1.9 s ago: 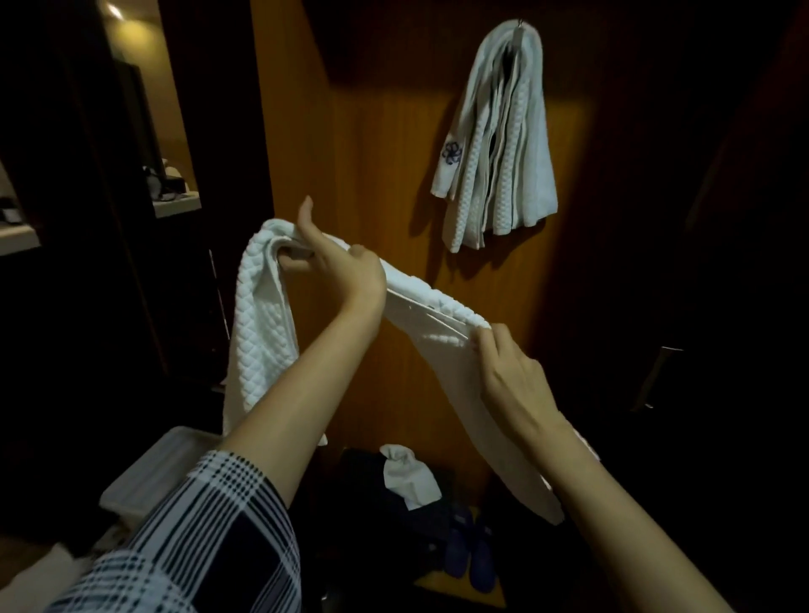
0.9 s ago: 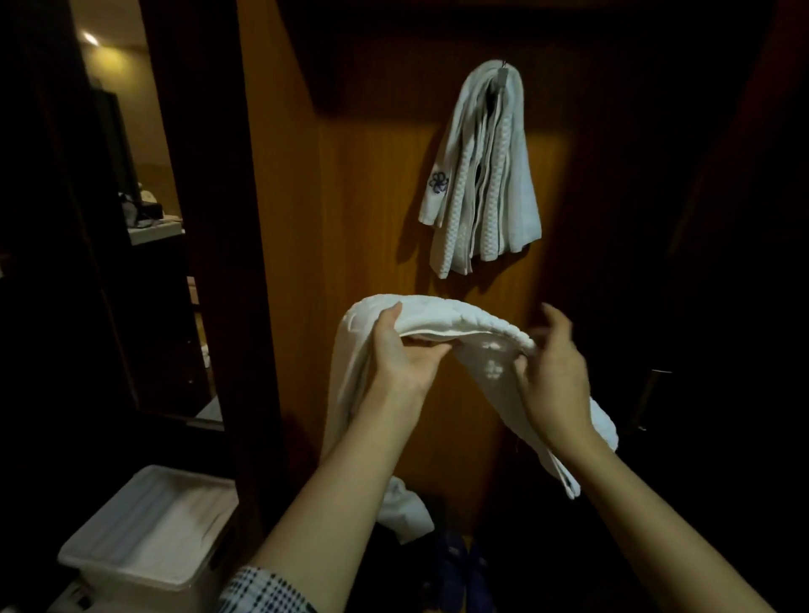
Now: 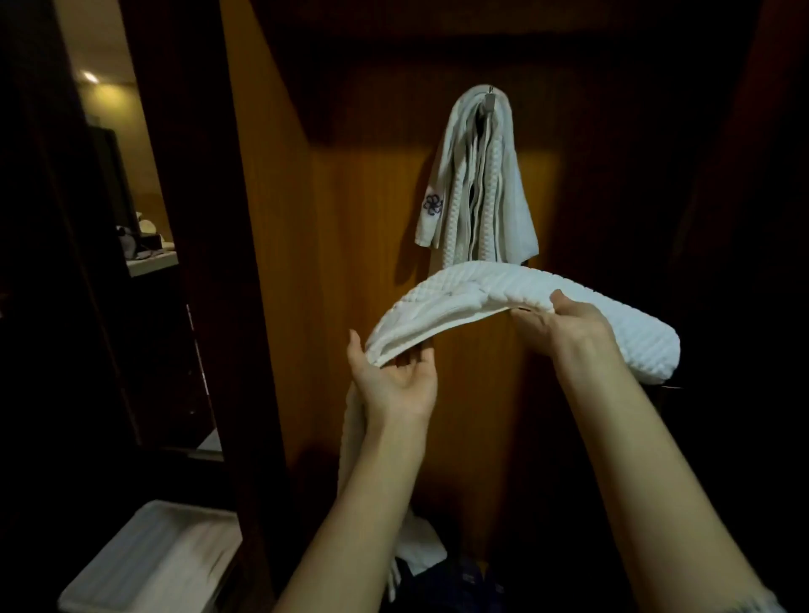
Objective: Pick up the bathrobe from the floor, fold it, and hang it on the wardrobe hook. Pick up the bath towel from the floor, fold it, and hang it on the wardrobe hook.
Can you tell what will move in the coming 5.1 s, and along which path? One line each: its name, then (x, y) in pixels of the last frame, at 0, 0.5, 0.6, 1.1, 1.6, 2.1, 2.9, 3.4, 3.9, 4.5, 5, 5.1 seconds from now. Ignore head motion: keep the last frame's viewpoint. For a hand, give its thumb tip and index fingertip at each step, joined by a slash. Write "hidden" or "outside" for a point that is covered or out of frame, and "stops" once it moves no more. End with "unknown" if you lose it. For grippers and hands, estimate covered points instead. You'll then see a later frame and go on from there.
white textured towel: (468, 291) (492, 171) (489, 137) (492, 17) (483, 67) (484, 80) (484, 81) (415, 218) stops
left hand: (356, 323)/(393, 317) (350, 194)/(391, 203) (350, 152)/(386, 188) outside/(407, 25) (417, 65)/(415, 88) (442, 157)/(430, 108) (460, 191)/(452, 142) (365, 382)/(376, 369) outside outside outside outside
right hand: (541, 320)/(545, 353) (613, 127)/(567, 172) (632, 73)/(563, 129) outside/(605, 6) (559, 81)/(551, 88) (519, 152)/(534, 117) (502, 194)/(506, 148) (397, 358)/(380, 344) outside outside outside outside

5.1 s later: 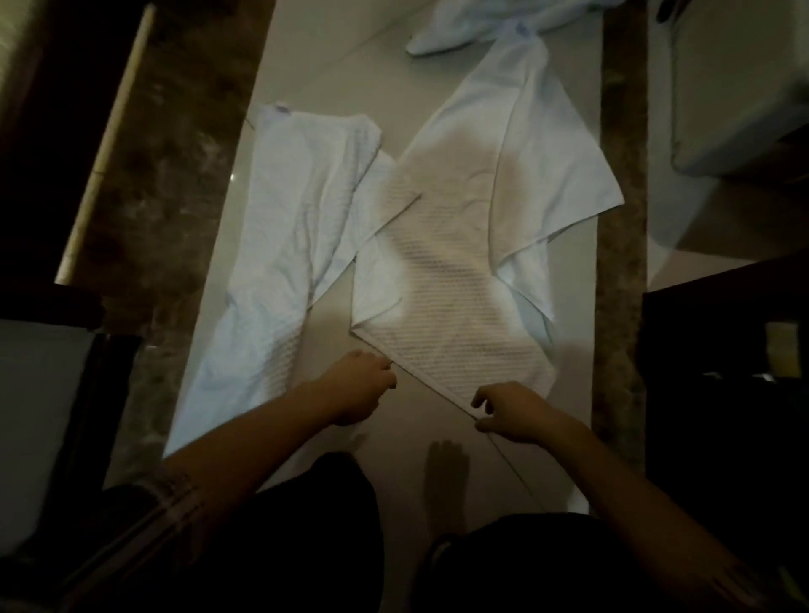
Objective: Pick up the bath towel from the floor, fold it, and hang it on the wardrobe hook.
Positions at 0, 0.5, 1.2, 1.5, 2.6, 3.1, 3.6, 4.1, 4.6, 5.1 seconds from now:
white textured towel: (474, 234) (474, 234) (482, 224) (500, 210) hidden hidden hidden hidden hidden hidden
left hand: (378, 385)/(395, 376) (382, 337)/(411, 313) (352, 296)/(353, 295) (409, 242)/(423, 230) unknown
right hand: (473, 419)/(471, 397) (469, 410)/(468, 384) (507, 339)/(511, 355) (648, 262)/(626, 296) unknown

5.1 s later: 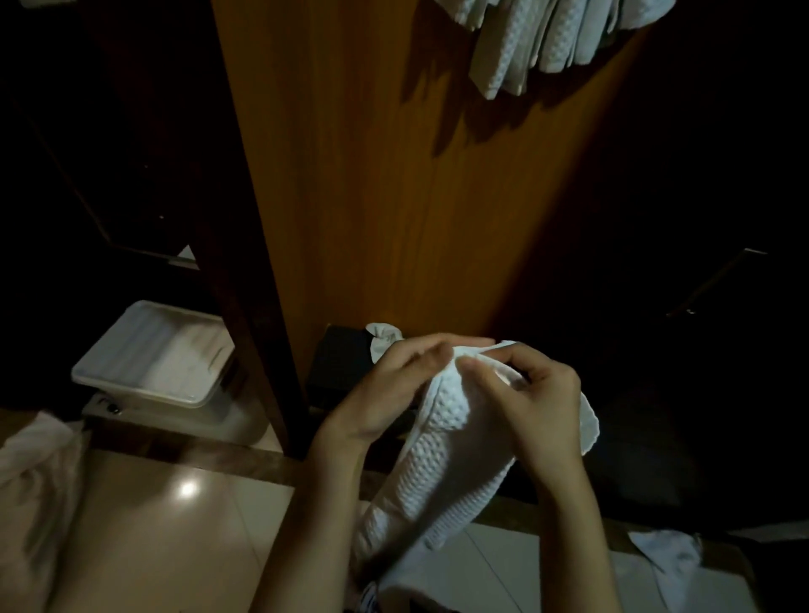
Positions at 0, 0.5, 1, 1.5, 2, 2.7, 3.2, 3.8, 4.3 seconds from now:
white textured towel: (449, 455) (404, 447) (380, 430) (370, 422) (397, 439) (417, 472) (422, 473) (408, 473) (388, 501)
left hand: (457, 328)/(492, 336) (430, 376)/(457, 339) (393, 361)/(398, 296) (368, 340)/(375, 283) (375, 359)/(381, 303) (358, 389)/(359, 333) (351, 406)/(400, 396) (409, 391)/(442, 356) (410, 401)/(394, 314)
right hand: (464, 359)/(465, 359) (419, 364)/(423, 367) (410, 420)/(423, 375) (421, 427)/(453, 350) (475, 425)/(489, 386) (530, 404)/(525, 403) (537, 391)/(528, 399) (423, 447)/(399, 453) (409, 442)/(425, 417)

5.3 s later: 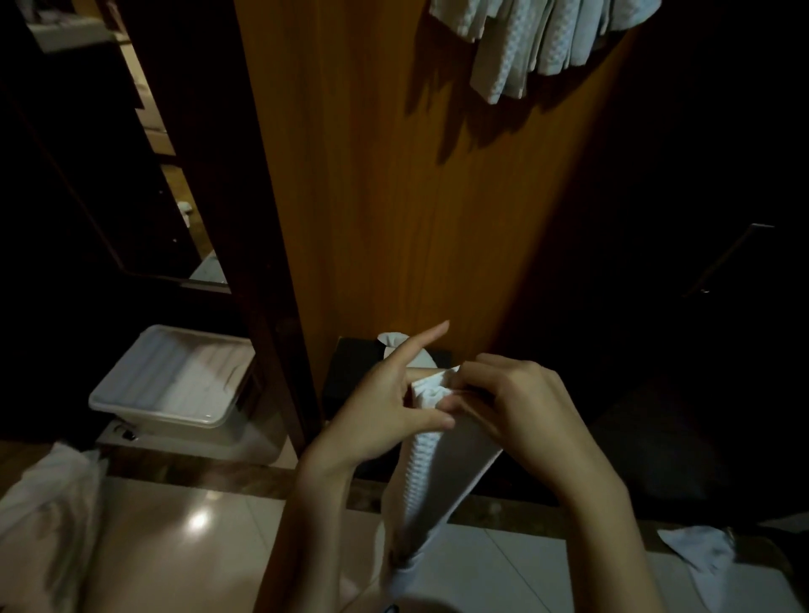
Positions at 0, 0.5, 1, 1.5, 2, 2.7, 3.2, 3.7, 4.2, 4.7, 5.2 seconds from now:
white textured towel: (436, 468) (428, 457) (399, 458) (414, 444) (472, 363) (466, 330) (487, 330) (487, 271) (479, 274) (519, 239) (463, 231)
left hand: (456, 422)/(452, 318) (422, 400)/(424, 324) (396, 404)/(388, 324) (405, 445)/(387, 389) (457, 378)/(459, 345) (443, 229)/(399, 157) (501, 269)/(459, 179) (482, 188)/(389, 122) (478, 234)/(435, 190) (541, 150)/(456, 54) (436, 135)/(303, 81)
right hand: (439, 399)/(434, 385) (467, 421)/(463, 388) (437, 448)/(444, 371) (435, 367)/(438, 340) (540, 229)/(528, 225) (493, 235)/(519, 182) (535, 174)/(603, 123) (496, 256)/(586, 191) (508, 180)/(609, 113) (574, 209)/(561, 204) (548, 230)/(568, 184)

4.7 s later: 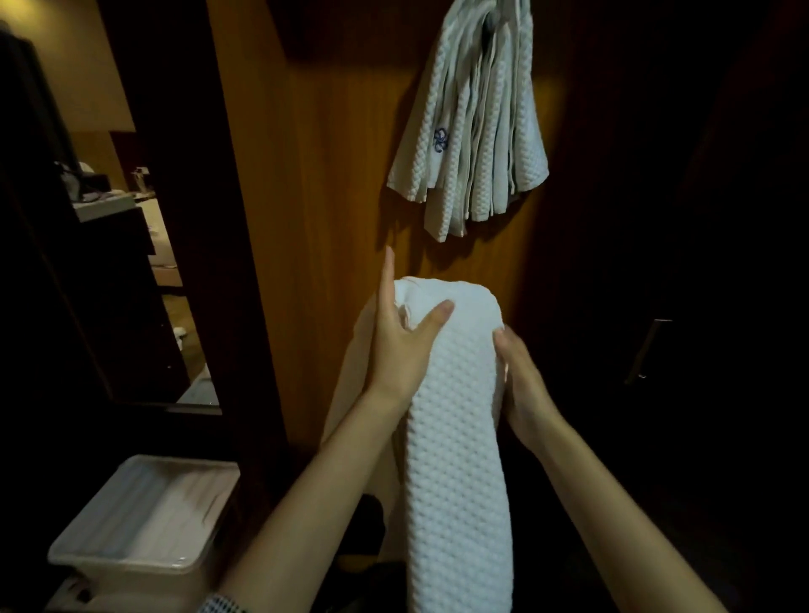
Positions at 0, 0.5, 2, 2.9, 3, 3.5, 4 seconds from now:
white textured towel: (453, 354) (411, 350) (407, 324) (362, 244) (364, 236) (375, 212) (352, 178)
left hand: (451, 296)/(388, 242) (382, 288)/(289, 261) (382, 275)/(325, 213) (389, 245)/(320, 196) (395, 245)/(329, 185) (420, 225)/(363, 152) (432, 196)/(379, 127)
right hand: (485, 331)/(490, 321) (477, 344)/(489, 308) (471, 380)/(468, 321) (414, 365)/(499, 289) (414, 372)/(487, 289) (425, 378)/(423, 373) (400, 364)/(429, 332)

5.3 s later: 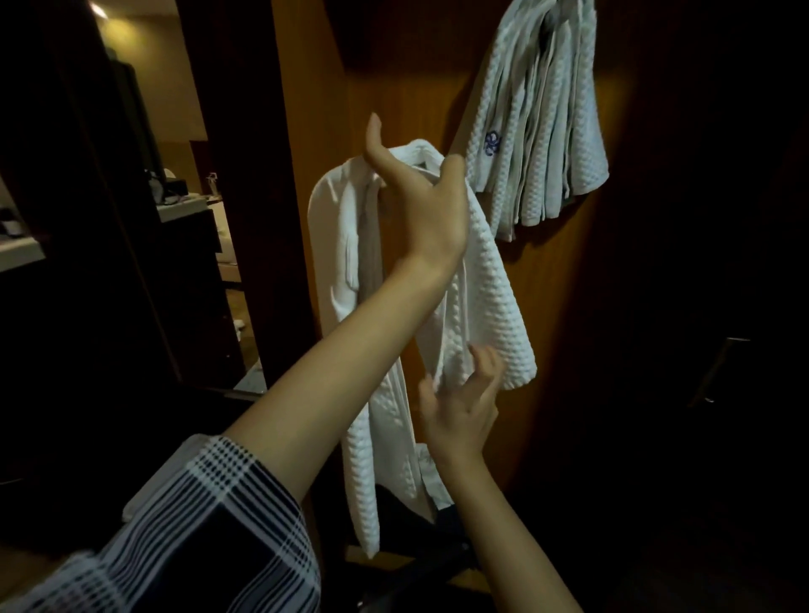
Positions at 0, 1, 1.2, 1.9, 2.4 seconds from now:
white textured towel: (373, 196) (375, 259) (407, 259) (471, 186) (530, 120)
left hand: (448, 168)/(378, 121) (386, 258)/(302, 229) (435, 268)/(357, 232) unknown
right hand: (428, 371)/(468, 339) (527, 366)/(534, 361) (524, 381)/(557, 395) unknown

